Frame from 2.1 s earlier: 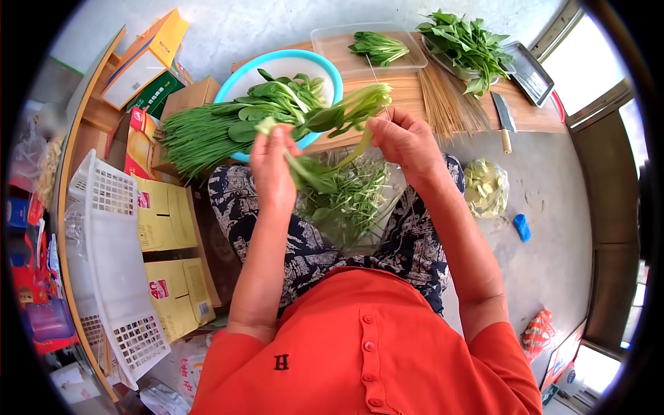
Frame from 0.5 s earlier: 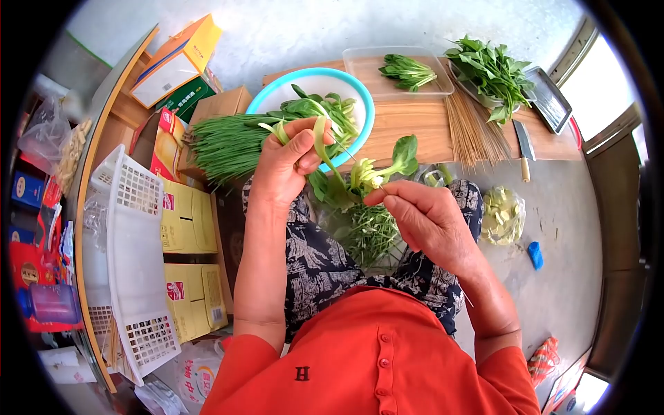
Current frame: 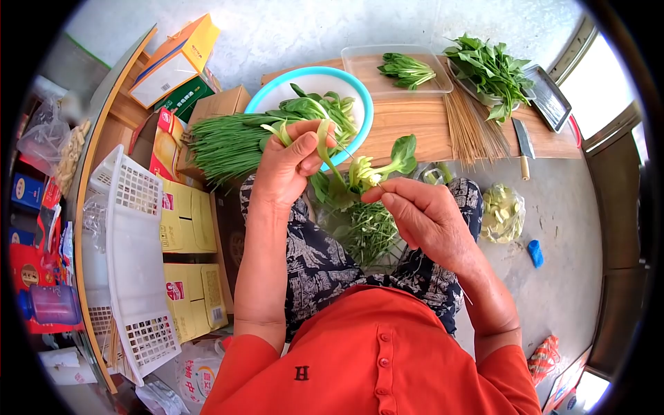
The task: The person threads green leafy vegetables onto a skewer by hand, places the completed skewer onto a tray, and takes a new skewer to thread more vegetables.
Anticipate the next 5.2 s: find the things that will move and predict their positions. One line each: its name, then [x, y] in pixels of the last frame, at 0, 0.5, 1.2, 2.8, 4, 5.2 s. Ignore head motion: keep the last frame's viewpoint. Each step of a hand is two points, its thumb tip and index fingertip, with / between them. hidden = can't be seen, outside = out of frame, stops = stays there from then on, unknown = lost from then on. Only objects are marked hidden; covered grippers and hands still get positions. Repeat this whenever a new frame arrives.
bamboo skewer with threaded greens: [364, 173] [363, 173] [365, 173] [394, 130] hidden [374, 169]
handful of bok choy leaves: [320, 153] [322, 153] [336, 169] [370, 159] [333, 154] [334, 176]
right hand: [389, 200]/[375, 204] [387, 194]/[371, 200] [389, 195]/[372, 202] [402, 151]/[396, 162] unknown

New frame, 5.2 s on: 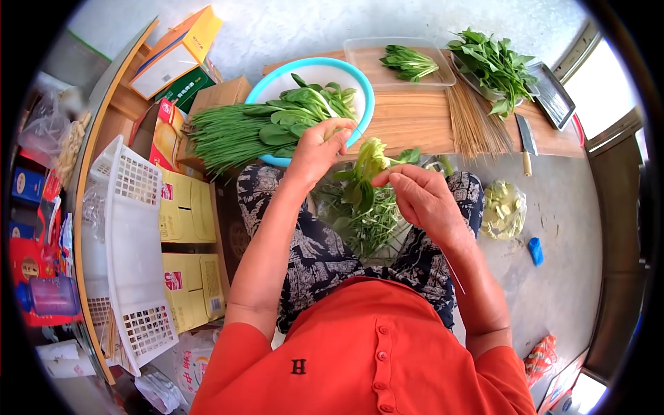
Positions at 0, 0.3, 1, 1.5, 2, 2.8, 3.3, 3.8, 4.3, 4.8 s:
bamboo skewer with threaded greens: [371, 159] [372, 158] [368, 161] [367, 161] [370, 158] [380, 163] [381, 165] [393, 168] [415, 157] [422, 159]
handful of bok choy leaves: [332, 166] [341, 161] [337, 144] [337, 143] [354, 159] hidden hidden hidden hidden hidden
left hand: [351, 131]/[355, 127] [355, 129]/[364, 128] [330, 117]/[360, 121] [330, 119]/[360, 123] [358, 135]/[378, 136] [381, 154]/[391, 152] [388, 164]/[396, 163] [402, 176]/[410, 173] [345, 108]/[350, 105] [342, 84]/[344, 80]
right hand: [395, 173]/[377, 185] [395, 175]/[377, 185] [391, 181]/[375, 194] [390, 182]/[374, 193] [395, 176]/[378, 189] [415, 178]/[400, 190] [416, 183]/[402, 195] [415, 179]/[406, 193] [433, 167]/[423, 176] [439, 168]/[429, 176]

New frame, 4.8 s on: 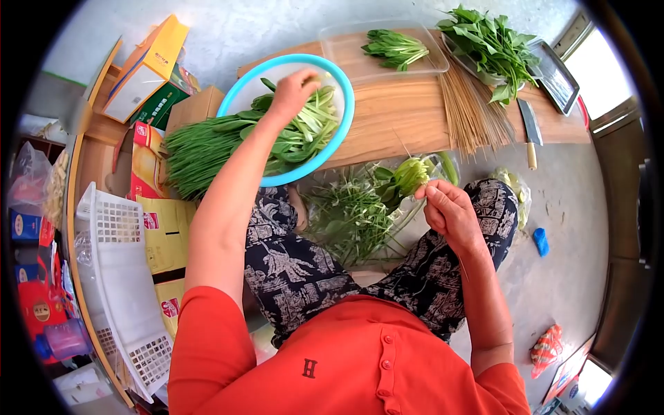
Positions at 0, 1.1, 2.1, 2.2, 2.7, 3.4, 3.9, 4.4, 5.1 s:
bamboo skewer with threaded greens: [410, 176] [359, 234] [353, 241] [354, 241] [353, 238] [353, 243] [345, 239] [352, 238] [407, 213]
small bok choy stalk: [314, 95] [292, 195] [284, 205] [283, 205] [283, 204] [282, 217] [321, 229] [329, 228] hidden
left hand: [316, 85]/[318, 80] [272, 169]/[310, 156] [266, 177]/[305, 164] [265, 178]/[305, 164] [266, 176]/[306, 163] [280, 190]/[310, 181] [311, 212]/[331, 206] [337, 239]/[359, 207] [311, 118]/[315, 112]
right hand: [431, 187]/[419, 197] [388, 261]/[375, 267] [382, 267]/[372, 273] [381, 268]/[372, 274] [381, 263]/[372, 271] [383, 269]/[372, 278] [376, 266]/[362, 274] unknown

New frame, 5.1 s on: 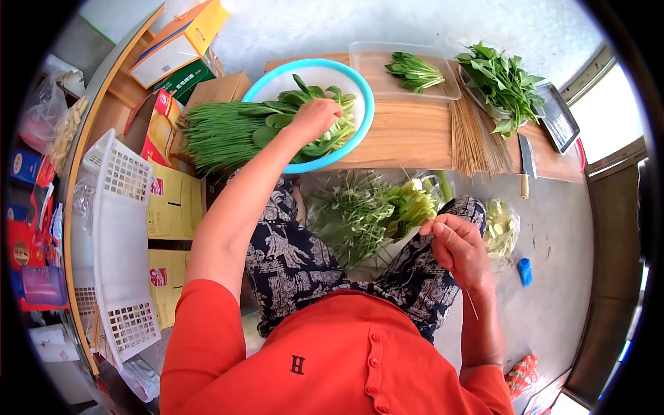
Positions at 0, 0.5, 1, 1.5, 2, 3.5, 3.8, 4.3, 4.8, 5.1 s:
bamboo skewer with threaded greens: [414, 204] [413, 200] [404, 197] [400, 200] [388, 202] [392, 139] [392, 161] [364, 203] [363, 199] [365, 194]
handful of bok choy leaves: hidden [320, 116] [289, 73] [307, 132] [261, 145] [360, 192] [316, 185] [305, 185] stops
left hand: [334, 118]/[339, 113] [324, 119]/[328, 119] [296, 50]/[298, 51] [293, 79]/[303, 82] [239, 89]/[251, 93] [383, 179]/[380, 160] [321, 141]/[325, 129] [302, 131]/[317, 124] [309, 136]/[324, 135] [309, 141]/[324, 127]
right hand: [439, 223]/[424, 232] [438, 214]/[427, 224] [429, 213]/[418, 222] [425, 217]/[412, 227] [422, 215]/[410, 226] [397, 163]/[396, 175] [409, 192]/[395, 196] [390, 235]/[377, 239] [388, 232]/[373, 236] unknown

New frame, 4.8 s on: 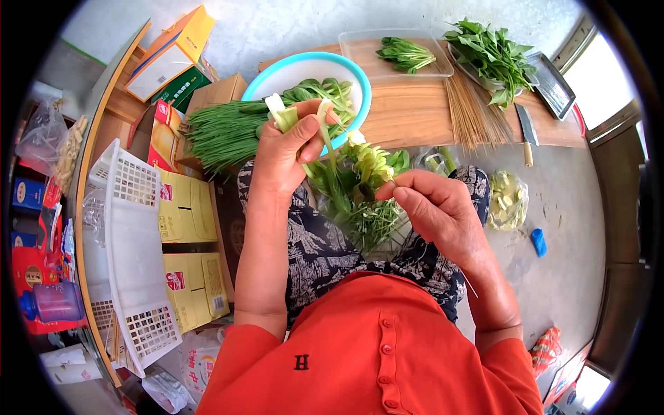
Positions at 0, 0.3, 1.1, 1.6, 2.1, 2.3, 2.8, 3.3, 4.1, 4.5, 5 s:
bamboo skewer with threaded greens: [371, 164] [373, 160] [375, 152] [381, 112] [391, 112] [386, 114] [389, 167] [383, 164] [379, 163] [378, 162] [397, 138]
handful of bok choy leaves: [319, 161] [318, 161] [323, 165] [364, 182] [357, 186] [359, 189] [318, 160] [328, 162] [327, 168] [326, 167] [325, 178]
left hand: [313, 112]/[327, 112] [313, 117]/[326, 105] [352, 133]/[351, 123] [392, 154]/[393, 157] [373, 146]/[378, 143] [382, 150]/[386, 147] [320, 106]/[329, 101] [328, 109]/[340, 107] [330, 114]/[341, 108] [330, 116]/[340, 110] [351, 125]/[357, 130]

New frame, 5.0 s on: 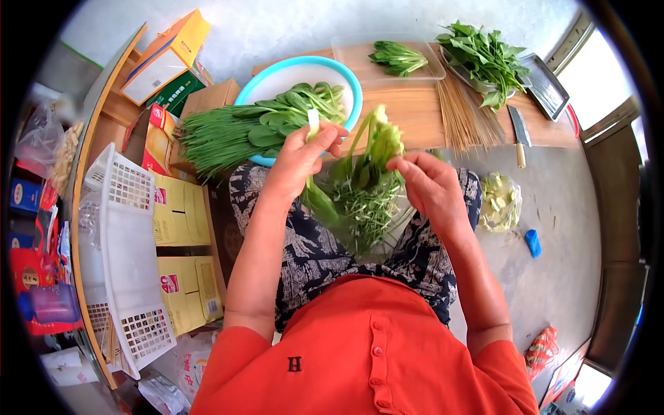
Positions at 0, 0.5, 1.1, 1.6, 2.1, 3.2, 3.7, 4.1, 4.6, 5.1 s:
bamboo skewer with threaded greens: [384, 141] [377, 119] [385, 119] [367, 159] [366, 156] [380, 145] [381, 157] [364, 164] [341, 174] [338, 176]
handful of bok choy leaves: [313, 182] [358, 165] [349, 159] [324, 121] [332, 124] [318, 199] [316, 201] [307, 175] [303, 176] [297, 173]
left hand: [339, 129]/[345, 134] [374, 161]/[374, 146] [351, 142]/[349, 135] [326, 112]/[321, 104] [330, 114]/[326, 108] [321, 155]/[331, 161] [317, 157]/[325, 149] [309, 133]/[322, 121] [311, 131]/[335, 128] [311, 138]/[336, 135]
right hand: [399, 164]/[390, 170] [381, 143]/[382, 146] [399, 147]/[391, 151] [392, 186]/[382, 190] [389, 182]/[379, 186] [398, 168]/[388, 174] [404, 176]/[392, 181] [393, 185]/[381, 193] [370, 198]/[361, 205] [369, 200]/[359, 208]

